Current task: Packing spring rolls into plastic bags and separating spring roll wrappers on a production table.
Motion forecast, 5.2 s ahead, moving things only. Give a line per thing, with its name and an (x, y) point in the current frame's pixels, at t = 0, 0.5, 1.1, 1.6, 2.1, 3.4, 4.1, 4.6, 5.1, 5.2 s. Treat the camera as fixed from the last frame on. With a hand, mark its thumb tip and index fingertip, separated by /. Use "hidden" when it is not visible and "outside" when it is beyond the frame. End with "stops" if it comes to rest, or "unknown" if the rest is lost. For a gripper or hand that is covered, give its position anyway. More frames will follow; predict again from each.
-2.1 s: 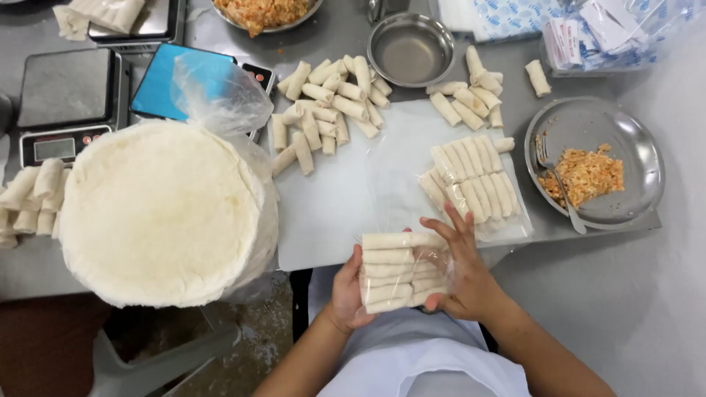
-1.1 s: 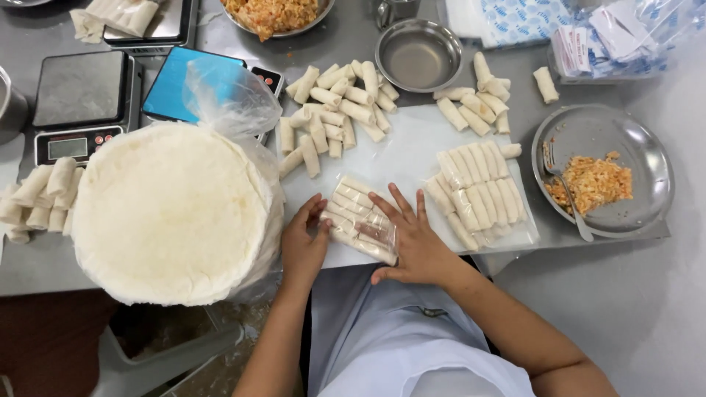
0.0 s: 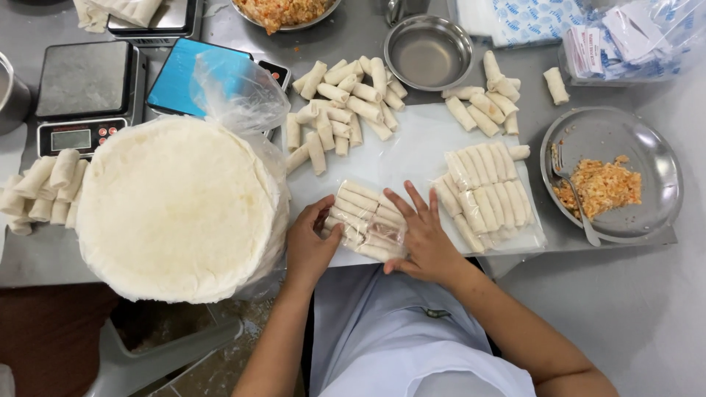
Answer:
clear bag filled with spring rolls: (368, 222) (369, 223) (374, 224) (371, 225) (503, 191) (506, 184) stops
bunch of white spring rolls: hidden hidden hidden hidden (317, 129) (323, 215) (319, 226) (345, 216) (331, 218) (328, 215)
left hand: (342, 228)/(332, 200) (341, 230)/(332, 201) (337, 229)/(337, 202) (336, 224)/(334, 202) (325, 150)/(306, 120) (297, 203)/(313, 189) (314, 209)/(312, 201) (351, 210)/(328, 196) (330, 205)/(314, 187) (330, 201)/(311, 184)
right hand: (379, 276)/(378, 230) (371, 287)/(367, 220) (433, 244)/(428, 232) (419, 240)/(406, 237) (567, 227)/(551, 222) (324, 166)/(327, 141) (298, 170)/(297, 157) (369, 215)/(368, 193) (363, 118)/(365, 105) (367, 137)/(372, 116)

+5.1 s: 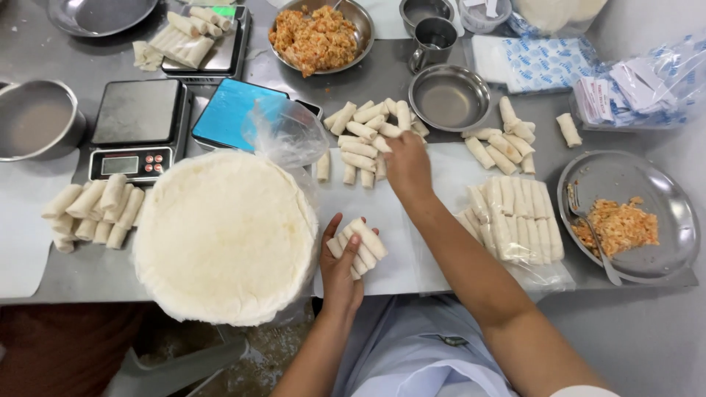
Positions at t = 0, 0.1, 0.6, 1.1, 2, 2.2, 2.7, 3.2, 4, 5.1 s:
bunch of white spring rolls: (357, 246) (355, 243) (376, 243) (529, 226) (489, 265) (461, 292) (423, 268) (419, 231) (338, 296) (366, 291)
clear plastic bag: hidden hidden hidden (433, 229) (398, 228) (394, 229) (385, 238) (436, 253) (374, 282) (403, 282)
left hand: (358, 233)/(341, 216) (358, 229)/(338, 212) (386, 242)/(356, 215) (451, 293)/(454, 260) (410, 267)/(414, 255) (405, 270)/(416, 260) (429, 285)/(446, 256) (459, 334)/(506, 310) (308, 292)/(322, 268) (330, 276)/(354, 252)
right hand: (387, 152)/(389, 141) (390, 170)/(396, 151) (400, 249)/(402, 224) (530, 244)/(557, 213) (497, 287)/(514, 236) (476, 315)/(472, 254) (428, 301)/(437, 255) (420, 257)/(445, 209) (420, 195)/(417, 203) (488, 274)/(486, 268)

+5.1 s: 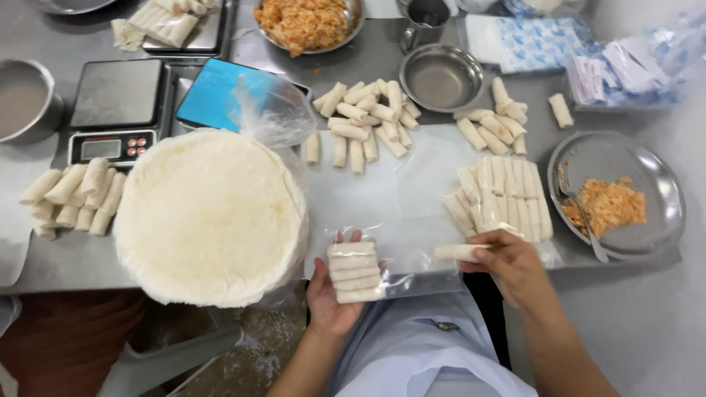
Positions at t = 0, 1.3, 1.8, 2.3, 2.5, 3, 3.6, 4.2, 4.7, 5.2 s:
bunch of white spring rolls: (355, 272) (402, 280) (408, 285) (392, 279) (375, 250) (362, 233) stops
clear plastic bag: (392, 262) (425, 272) (430, 273) (415, 269) (404, 240) (392, 230) stops
single white spring roll: (459, 253) (428, 263) (426, 249) (382, 240) (369, 215) (365, 200) stops
bunch of white spring rolls: hidden hidden hidden hidden hidden (343, 132) (348, 177) (338, 176) (348, 173) (347, 197)
left hand: (317, 258)/(341, 234) (357, 247)/(384, 231) (362, 248)/(399, 238) (361, 235)/(396, 227) (347, 211)/(363, 198) (357, 141)/(353, 130) (344, 163)/(345, 152) (331, 164)/(333, 158) (353, 168)/(338, 158) (354, 181)/(345, 171)
right hand: (475, 252)/(474, 246) (433, 281)/(418, 240) (442, 261)/(440, 241) (419, 270)/(404, 248) (458, 219)/(455, 206) (372, 119)/(378, 108) (356, 174)/(349, 160) (364, 137)/(367, 134) (365, 173)/(369, 154) (374, 144)/(365, 138)

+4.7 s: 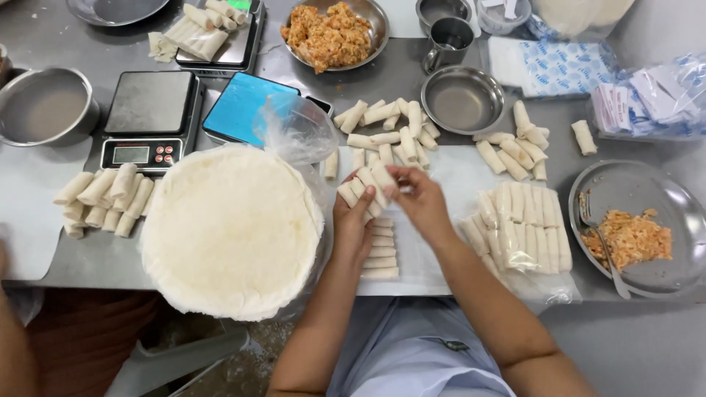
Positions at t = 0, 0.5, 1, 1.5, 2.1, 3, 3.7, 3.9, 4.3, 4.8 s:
clear plastic bag: (407, 249) (407, 249) (407, 249) (407, 249) (407, 249) (407, 249) (406, 250) (379, 241) (382, 247) (388, 249)
bunch of white spring rolls: (367, 189) (365, 212) (374, 202) (365, 216) (362, 230) (384, 234) (476, 240) (530, 235) (464, 298) (434, 285)
left hand: (372, 184)/(358, 172) (373, 197)/(364, 186) (368, 196)/(357, 179) (379, 214)/(351, 188) (363, 226)/(342, 205) (391, 238)/(365, 211) (393, 280)/(386, 243) (390, 284)/(386, 259) (407, 290)/(405, 287) (415, 288)/(416, 290)
right hand: (384, 189)/(389, 171) (395, 161)/(386, 154) (399, 201)/(406, 172) (391, 222)/(387, 198) (398, 193)/(392, 199) (414, 239)/(419, 209) (470, 269)/(490, 223) (533, 263)/(574, 213) (484, 329)/(470, 257) (435, 309)/(452, 264)

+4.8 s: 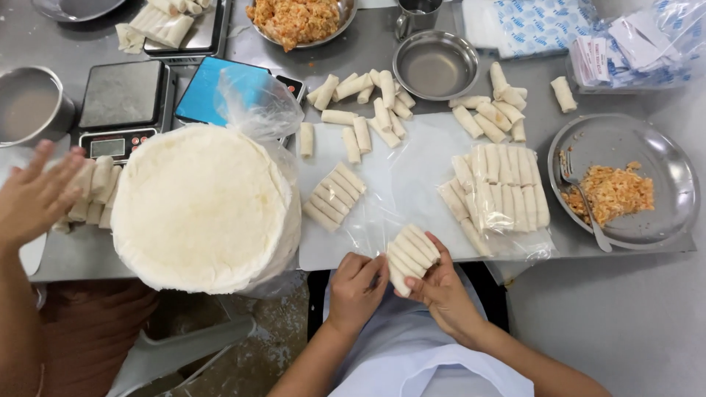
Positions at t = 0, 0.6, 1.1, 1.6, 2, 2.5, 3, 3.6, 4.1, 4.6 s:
bunch of white spring rolls: (332, 200) (332, 200) (332, 200) (332, 200) (332, 200) (335, 214) (344, 217) stops
clear plastic bag: (355, 223) (361, 225) (368, 229) (368, 234) stops
bunch of white spring rolls: (411, 257) (406, 250) (398, 250) (382, 243) (381, 246) (371, 243) stops
bunch of white spring rolls: hidden hidden hidden hidden hidden hidden hidden (345, 149) (338, 174) (339, 184)
left hand: (383, 259)/(384, 260) (390, 264)/(391, 263) (400, 276)/(403, 274) (401, 280)/(403, 276) (391, 296)/(408, 280) (380, 298)/(397, 293) (355, 211)/(350, 202) (349, 161)/(332, 136) (340, 166)/(335, 147) (339, 173)/(335, 161)
right hand: (408, 279)/(426, 234) (418, 264)/(425, 230) (410, 273)/(417, 234) (402, 261)/(406, 220) (391, 276)/(399, 221) (401, 240)/(411, 246) (396, 212)/(398, 191) (381, 143)/(383, 126) (353, 175)/(351, 163) (358, 180)/(361, 159)

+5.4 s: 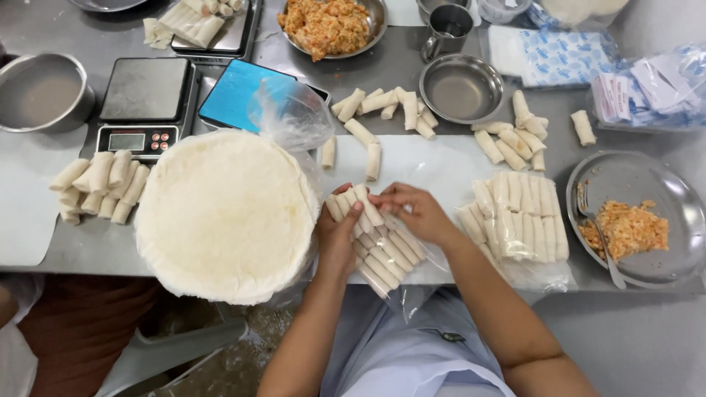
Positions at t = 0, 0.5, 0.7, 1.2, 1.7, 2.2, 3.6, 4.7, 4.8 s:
bunch of white spring rolls: (354, 207) (368, 203) (382, 209) (517, 198) (538, 204) (509, 212) (434, 281) (445, 221) (450, 228)
clear plastic bag: hidden hidden hidden (442, 222) (421, 214) (386, 221) (394, 239) (461, 248) (467, 253)
left hand: (362, 201)/(349, 186) (367, 201)/(356, 184) (383, 207)/(371, 186) (440, 212)/(411, 180) (380, 187)/(382, 177) (406, 270)/(414, 256) (410, 280)/(429, 245) (469, 336)/(509, 323) (451, 325)/(485, 315)
right hand: (381, 207)/(372, 197) (391, 198)/(393, 177) (408, 209)/(410, 190) (512, 217)/(553, 181) (540, 226)/(580, 189) (503, 238)/(538, 191) (445, 304)/(436, 250) (437, 248)/(479, 201) (444, 252)/(486, 204)

